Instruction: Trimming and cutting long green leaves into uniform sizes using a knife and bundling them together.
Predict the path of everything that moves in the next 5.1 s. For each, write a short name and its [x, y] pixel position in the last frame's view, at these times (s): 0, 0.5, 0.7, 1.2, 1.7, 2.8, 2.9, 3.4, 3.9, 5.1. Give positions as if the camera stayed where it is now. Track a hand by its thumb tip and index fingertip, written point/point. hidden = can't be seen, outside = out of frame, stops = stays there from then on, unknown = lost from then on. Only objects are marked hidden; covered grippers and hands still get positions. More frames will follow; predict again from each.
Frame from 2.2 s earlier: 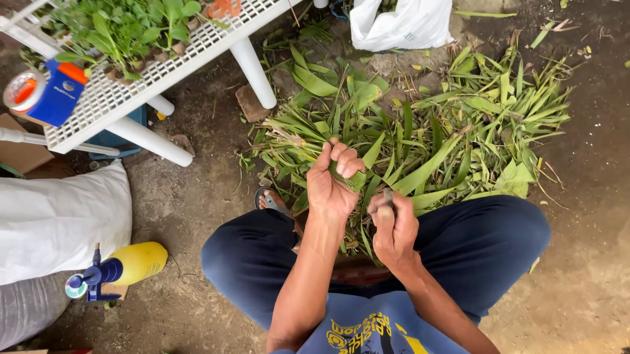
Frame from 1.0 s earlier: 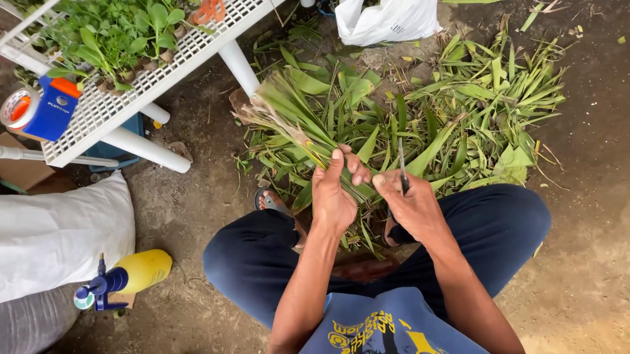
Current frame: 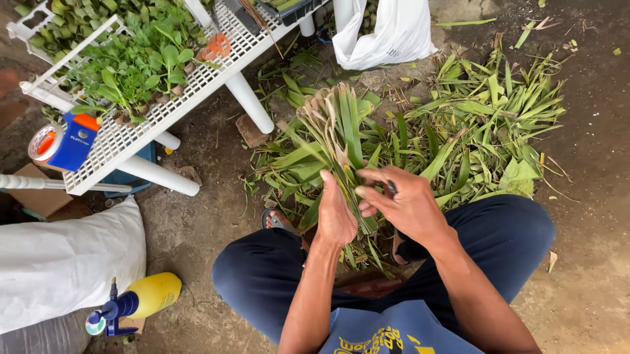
bundle of long green leaves: [343, 162] [353, 168] [356, 169] [361, 169] [367, 164] [340, 168] [340, 169] [363, 177] stops
black-handled knife: [391, 187] [390, 177] [387, 177] [383, 175] [391, 164] [402, 185] [399, 186] [384, 182] stops
left hand: [324, 168]/[348, 167] [317, 171]/[368, 159] [320, 175]/[355, 171] [323, 168]/[354, 167] [357, 169]/[378, 176] [344, 170]/[355, 176] [342, 170]/[359, 177] [364, 182]/[374, 192] [361, 184]/[374, 194] [344, 167]/[372, 198]
right hand: [360, 196]/[353, 174] [360, 197]/[364, 186] [352, 194]/[361, 181] [347, 182]/[360, 184] [362, 170]/[365, 163] [401, 175]/[383, 186] [398, 179]/[382, 187] [390, 181]/[372, 181] [388, 180]/[394, 182] [385, 179]/[377, 183]

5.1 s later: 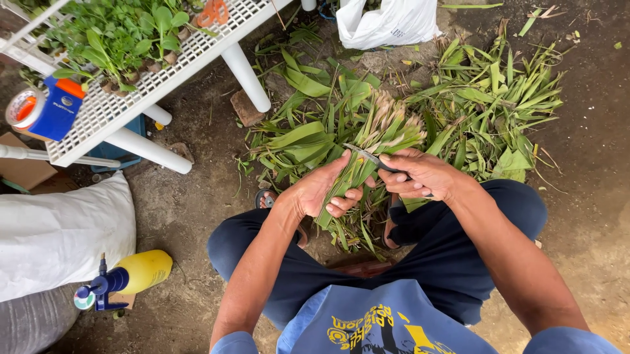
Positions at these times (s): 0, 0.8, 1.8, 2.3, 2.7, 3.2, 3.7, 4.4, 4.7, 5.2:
bundle of long green leaves: [364, 160] [360, 157] [359, 159] [354, 161] [356, 159] [357, 161] [348, 177] [348, 168] [351, 171] [367, 187]
black-handled knife: [382, 164] [380, 160] [381, 163] [379, 165] [380, 166] [379, 166] [372, 162] [361, 154] [374, 163] [396, 175]
left hand: [345, 149]/[372, 182] [341, 149]/[365, 160] [344, 148]/[372, 173] [341, 147]/[369, 174] [343, 152]/[369, 167] [343, 151]/[365, 182] [320, 145]/[364, 177] [362, 176]/[363, 169] [367, 182]/[373, 172] [379, 204]/[387, 201]
right hand: [386, 163]/[378, 166] [380, 157]/[369, 163] [387, 162]/[385, 164] [383, 164]/[364, 153] [383, 162]/[377, 170] [389, 169]/[371, 167] [375, 164]/[351, 152] [373, 161]/[344, 133] [383, 171]/[376, 169] [409, 185]/[397, 186]

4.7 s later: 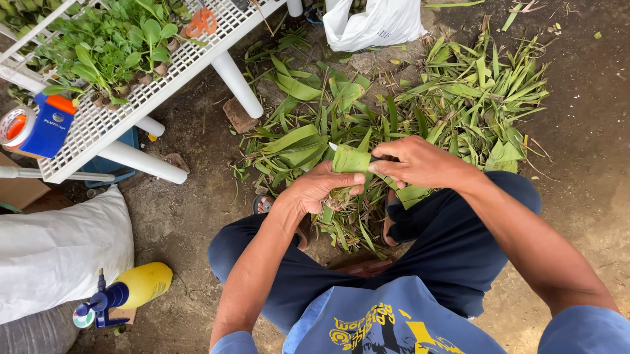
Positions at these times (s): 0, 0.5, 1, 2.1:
bundle of long green leaves: [346, 169] [363, 184] [365, 196] [305, 142]
black-handled knife: [369, 160] [391, 170] [403, 182] [458, 130]
left hand: [363, 179]/[369, 169] [376, 200]/[385, 196] [372, 220]/[382, 215] [299, 121]/[327, 118]
right hand: [379, 167]/[371, 166] [405, 180]/[393, 181] [419, 185]/[403, 182] [452, 133]/[455, 146]

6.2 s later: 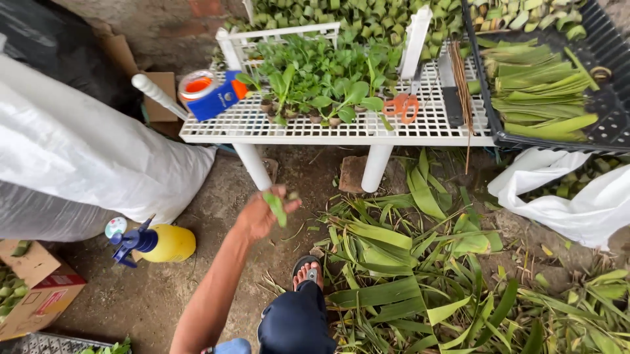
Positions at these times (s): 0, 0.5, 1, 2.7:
small green leafy sprig: [277, 206] [256, 101] hidden hidden
left hand: [284, 189]/[287, 187] [254, 96]/[250, 103] [251, 109]/[250, 105] [312, 197]/[309, 191]

